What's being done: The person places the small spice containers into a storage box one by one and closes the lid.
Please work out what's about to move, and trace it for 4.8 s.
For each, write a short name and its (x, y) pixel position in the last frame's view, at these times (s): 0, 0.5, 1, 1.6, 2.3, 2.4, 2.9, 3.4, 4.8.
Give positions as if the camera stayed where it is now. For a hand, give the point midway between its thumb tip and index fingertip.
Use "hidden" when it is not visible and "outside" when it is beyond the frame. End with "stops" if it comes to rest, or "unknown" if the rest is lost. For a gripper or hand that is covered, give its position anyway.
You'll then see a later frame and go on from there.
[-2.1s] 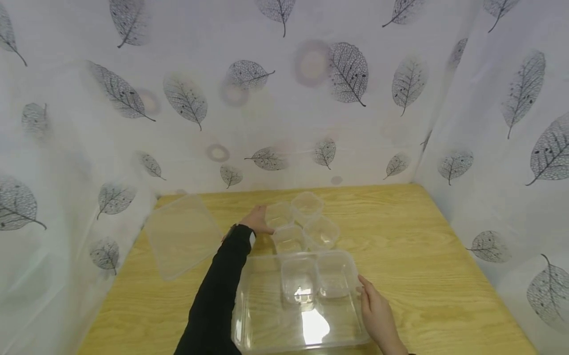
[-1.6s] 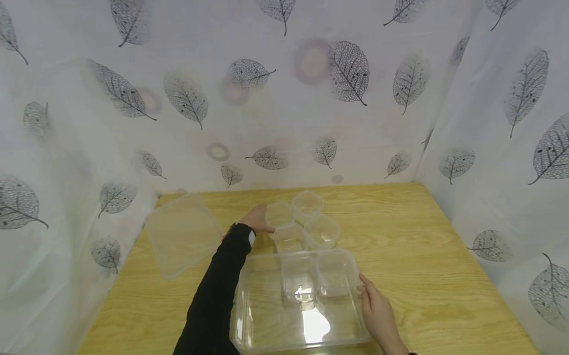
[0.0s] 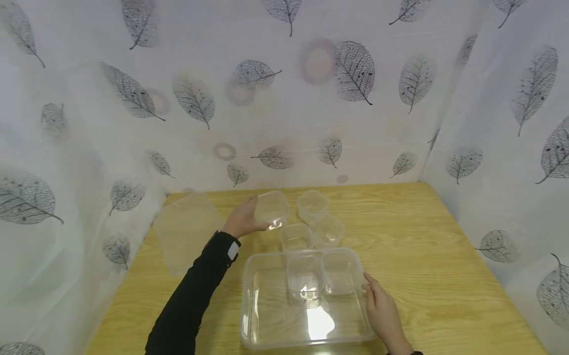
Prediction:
small clear spice container: (272, 210) (277, 220) (286, 239) (296, 270) (304, 296) (305, 301) (305, 314) stops
left hand: (263, 210) (266, 222) (273, 242) (283, 269) (289, 298) (291, 301) (291, 311) (291, 313) (281, 310)

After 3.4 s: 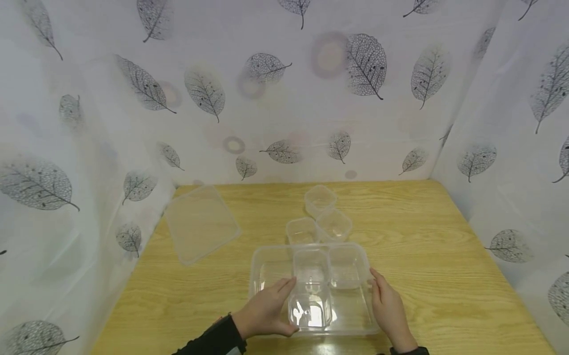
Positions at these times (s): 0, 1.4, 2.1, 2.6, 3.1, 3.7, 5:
small clear spice container: (310, 308) (309, 307) (309, 307) (312, 306) (324, 306) (340, 306) (352, 304)
left hand: (297, 305) (287, 302) (289, 307) (296, 315) (309, 318) (324, 318) (340, 317)

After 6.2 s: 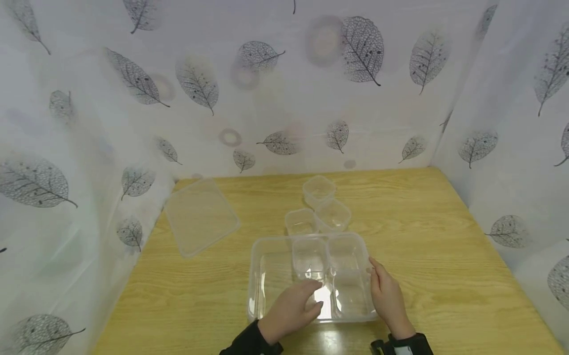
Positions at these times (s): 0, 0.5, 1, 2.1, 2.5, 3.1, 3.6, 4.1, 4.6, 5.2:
left hand: (320, 294) (260, 263) (249, 264) stops
right hand: (372, 264) (372, 264) (371, 264) (371, 264) (372, 264) (376, 238) (349, 218) (339, 214) (337, 221) (334, 218)

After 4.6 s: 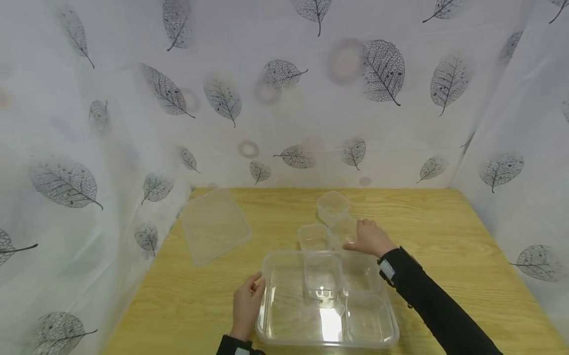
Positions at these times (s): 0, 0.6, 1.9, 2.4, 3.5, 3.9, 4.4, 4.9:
small clear spice container: (346, 234) (345, 231) (349, 224) (351, 215) (316, 286) (319, 293) (322, 299) (328, 300)
large clear storage box: (327, 299) (327, 295) (327, 286) stops
left hand: (262, 277) (263, 275) (265, 264) stops
right hand: (352, 235) (349, 233) (353, 221) (357, 214) (322, 286) (324, 292) (326, 298) (327, 299)

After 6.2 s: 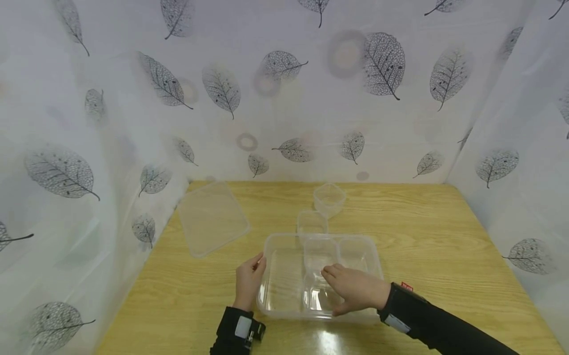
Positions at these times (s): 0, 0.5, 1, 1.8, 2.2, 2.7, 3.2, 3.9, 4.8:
right hand: (327, 294) (327, 294) (328, 294) (326, 284) (325, 244) (331, 204) (331, 191) (329, 201) (331, 201)

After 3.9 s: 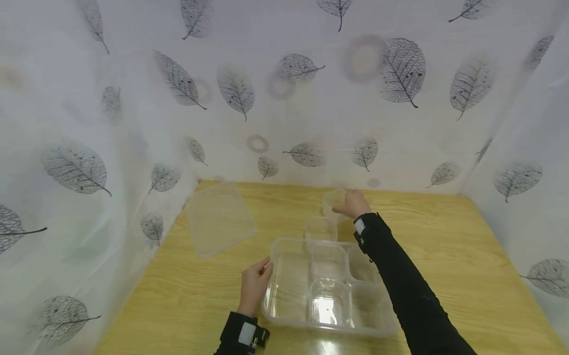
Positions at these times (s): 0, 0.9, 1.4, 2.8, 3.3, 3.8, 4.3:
small clear spice container: (336, 205) (336, 205) (336, 205) (328, 193) (312, 198) (295, 222) (288, 254)
right hand: (339, 208) (341, 207) (341, 208) (334, 192) (320, 200) (303, 227) (297, 257)

